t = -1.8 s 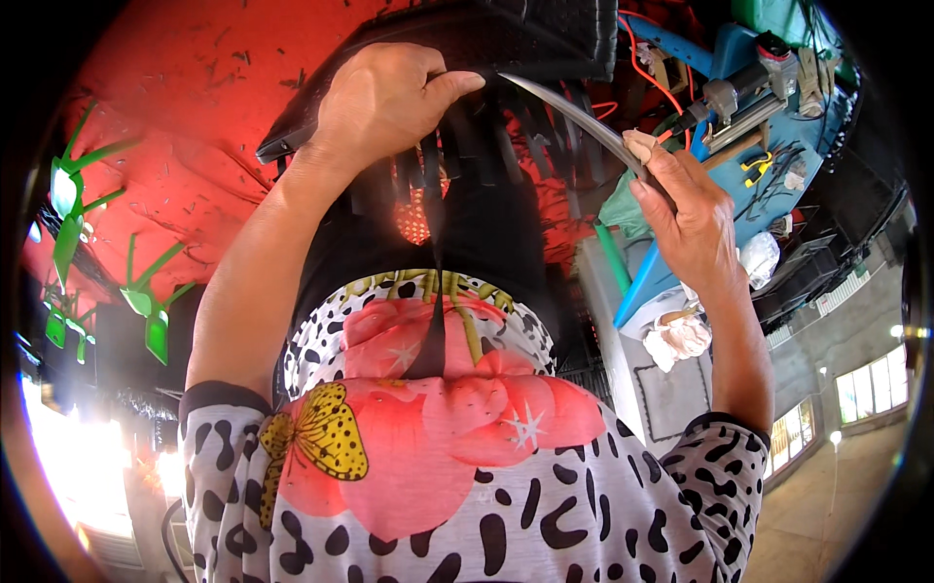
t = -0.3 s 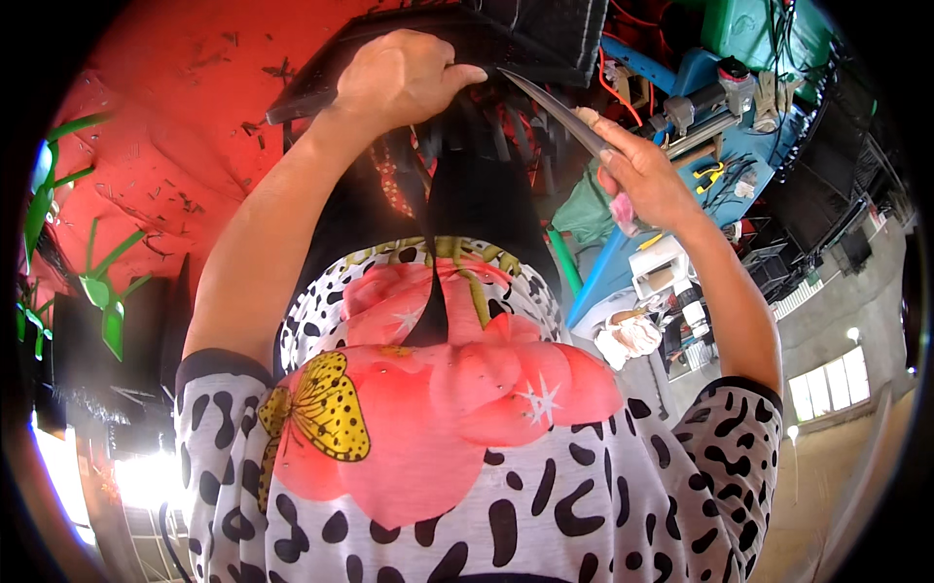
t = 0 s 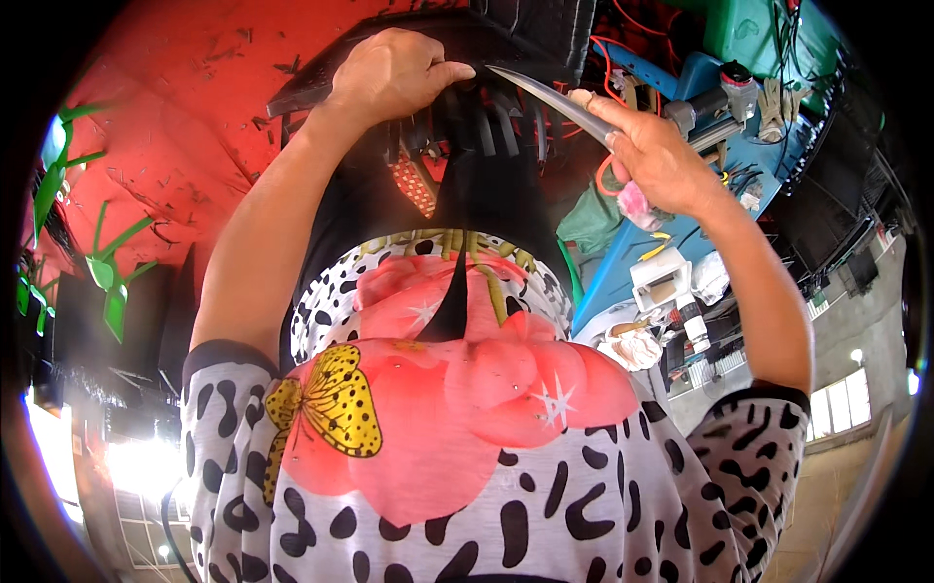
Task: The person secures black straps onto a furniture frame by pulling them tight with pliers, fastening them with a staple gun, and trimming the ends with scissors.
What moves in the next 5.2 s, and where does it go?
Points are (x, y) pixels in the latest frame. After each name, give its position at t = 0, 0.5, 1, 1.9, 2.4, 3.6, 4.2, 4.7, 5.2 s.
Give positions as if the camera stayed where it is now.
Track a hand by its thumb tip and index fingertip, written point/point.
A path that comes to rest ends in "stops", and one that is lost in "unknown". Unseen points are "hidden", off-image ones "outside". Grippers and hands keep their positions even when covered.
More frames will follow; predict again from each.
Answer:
black woven furniture frame: (474, 39) (450, 40) (459, 40) (457, 50) (452, 54) (464, 61) (468, 59) (470, 62) (473, 67)
scissors with orange handles: (591, 124) (577, 104) (563, 104) (544, 101) (543, 106) (554, 118) (554, 125) (551, 119) (556, 108)
left hand: (464, 66)/(425, 65) (450, 67)/(416, 62) (461, 72)/(424, 66) (451, 79)/(420, 72) (437, 79)/(410, 73) (460, 88)/(428, 82) (457, 86)/(427, 79) (472, 88)/(428, 85) (471, 88)/(432, 85)
right hand: (613, 134)/(573, 90) (601, 127)/(568, 90) (592, 134)/(571, 99) (582, 127)/(555, 102) (549, 133)/(537, 100) (585, 148)/(562, 113) (575, 154)/(560, 117) (573, 144)/(553, 110) (601, 130)/(566, 100)

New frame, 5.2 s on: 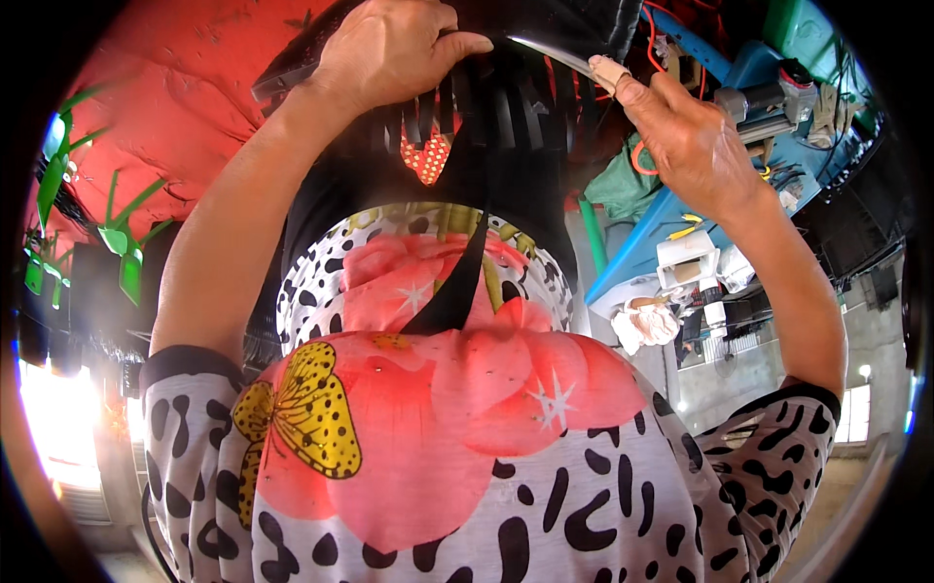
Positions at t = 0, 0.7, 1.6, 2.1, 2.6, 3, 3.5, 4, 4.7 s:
black woven furniture frame: (489, 17) (487, 10) (489, 2) (506, 1) (529, 10) (541, 18) (538, 17) (519, 37) (545, 74)
scissors with orange handles: (591, 73) (585, 62) (593, 83) (614, 110) (638, 112) (645, 115) (585, 133) (507, 142) (519, 141)
left hand: (486, 41)/(439, 38) (478, 32)/(432, 29) (475, 31)/(440, 23) (497, 34)/(453, 28) (525, 43)/(476, 40) (536, 55)/(491, 48) (548, 62)/(502, 56) (490, 68)/(485, 67) (515, 102)/(512, 97)
right hand: (643, 106)/(603, 65) (641, 99)/(601, 50) (625, 113)/(595, 69) (634, 135)/(605, 83) (664, 135)/(633, 83) (674, 138)/(639, 90) (574, 165)/(588, 130) (486, 184)/(517, 143) (478, 171)/(520, 152)

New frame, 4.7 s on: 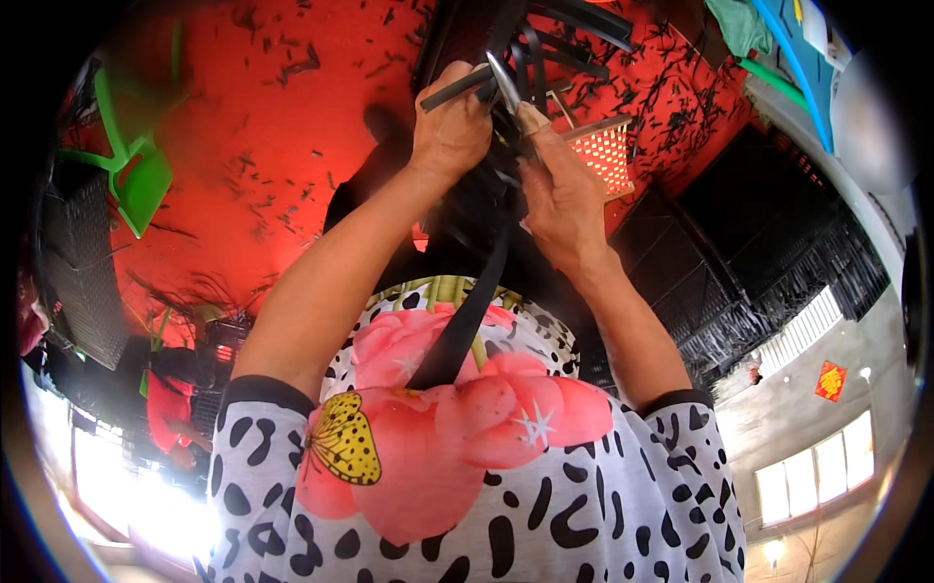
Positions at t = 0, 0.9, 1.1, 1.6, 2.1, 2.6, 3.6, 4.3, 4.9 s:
black woven furniture frame: (470, 44) (467, 39) (465, 32) (469, 33) (457, 38) (463, 39) (417, 85) (403, 71) (401, 74)
scissors with orange handles: (514, 105) (497, 99) (489, 95) (527, 124) (513, 98) (540, 132) (432, 127) (439, 114) (442, 115)
left hand: (490, 82)/(487, 81) (490, 93)/(492, 83) (475, 84)/(489, 69) (476, 46)/(490, 72) (488, 65)/(500, 78) (486, 56)/(489, 88) (462, 44)/outside (478, 49)/outside (472, 57)/outside
right hand: (526, 159)/(524, 111) (489, 135)/(503, 101) (482, 133)/(493, 99) (526, 151)/(543, 109) (516, 140)/(518, 94) (528, 172)/(554, 124) (414, 182)/(434, 138) (429, 171)/(443, 125) (437, 181)/(450, 130)

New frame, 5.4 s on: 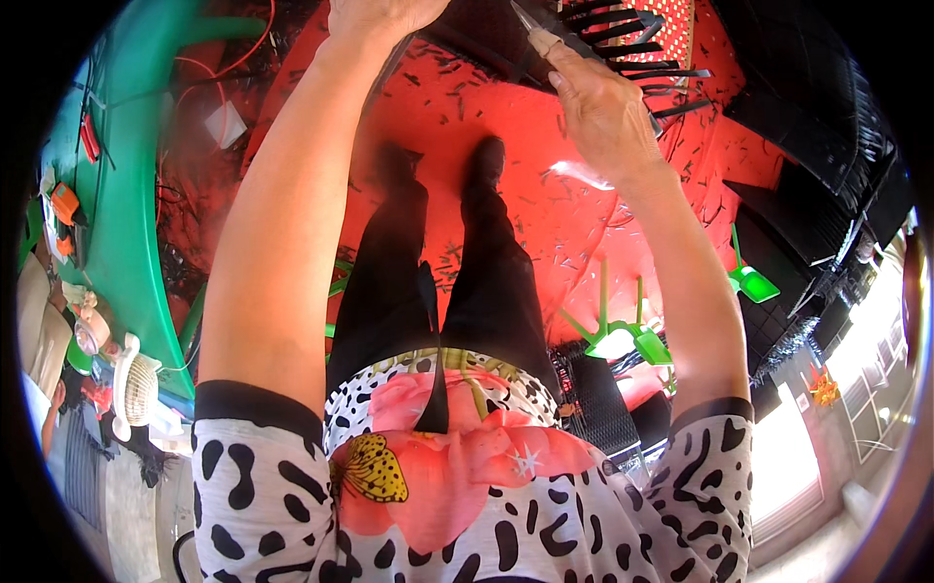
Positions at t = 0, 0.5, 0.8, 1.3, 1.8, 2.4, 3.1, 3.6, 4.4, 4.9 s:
black woven furniture frame: (489, 32) (487, 28) (464, 8) (455, 3) (466, 0) (493, 14) (497, 20) (494, 17) (502, 20) (504, 19)
scissors with orange handles: (533, 29) (539, 18) (509, 15) outside (505, 18) (561, 37) (554, 10) (547, 7) (568, 4) (563, 6)
right hand: (566, 75)/(539, 34) (582, 55)/(543, 15) (529, 45)/(508, 9) (546, 38)/(513, 1) (524, 48)/(515, 13) (588, 56)/(577, 12) (604, 37)/(564, 2) (596, 40)/(557, 7) (583, 17)/outside (576, 17)/(585, 8)

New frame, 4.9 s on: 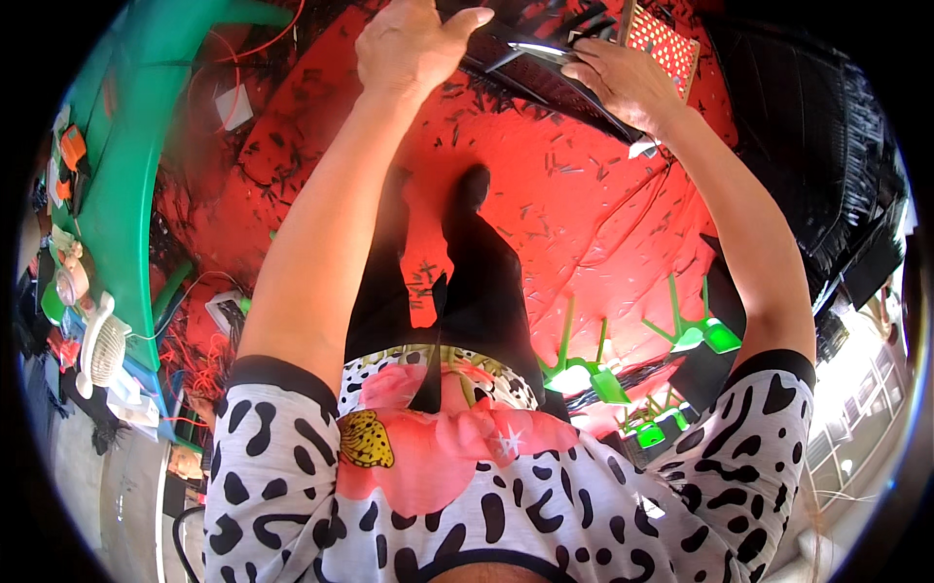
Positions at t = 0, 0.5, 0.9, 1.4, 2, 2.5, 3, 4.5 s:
black woven furniture frame: (499, 61) (505, 63) (504, 55) (501, 70) (480, 66) (454, 57) (417, 75) (417, 173)
scissors with orange handles: (558, 54) (553, 69) (576, 56) (600, 37) (680, 122) (626, 179) (499, 230) hidden
left hand: (486, 7)/outside (483, 23)/(436, 2) (479, 20)/outside (463, 30)/(414, 6) (554, 65)/(550, 84) (516, 61)/(518, 82) (441, 105)/(450, 105) (445, 217)/(434, 210)
right hand: (567, 66)/(579, 58) (556, 75)/(564, 75) (578, 69)/(581, 66) (596, 61)/(597, 39) (656, 75)/(654, 78) (604, 125)/(596, 130) (523, 188)/(512, 177) unknown

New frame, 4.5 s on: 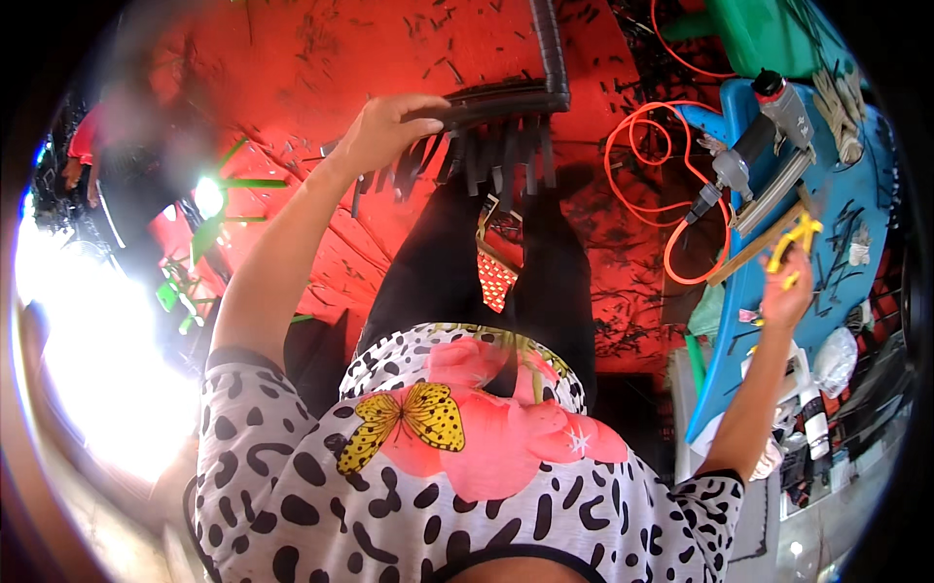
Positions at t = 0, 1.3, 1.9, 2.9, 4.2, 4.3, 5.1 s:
black woven furniture frame: (489, 105) (607, 118) (598, 115) (634, 122) (546, 100) (558, 92) (557, 100)
yellow-handled pliers: (794, 240) (643, 166) (615, 177) (686, 339) (747, 220) stops
left hand: (435, 121)/(441, 106) (594, 120)/(561, 123) (582, 118)/(555, 120) (595, 119)/(583, 113) (505, 97)/(505, 68) (525, 108)/(532, 73) (531, 114)/(536, 103)
right hand: (798, 252)/(790, 228) (663, 224)/(672, 170) (623, 230)/(617, 213) (672, 355)/(691, 323) (600, 117)/(593, 113) (602, 119)/(592, 112) (587, 116)/(600, 119)

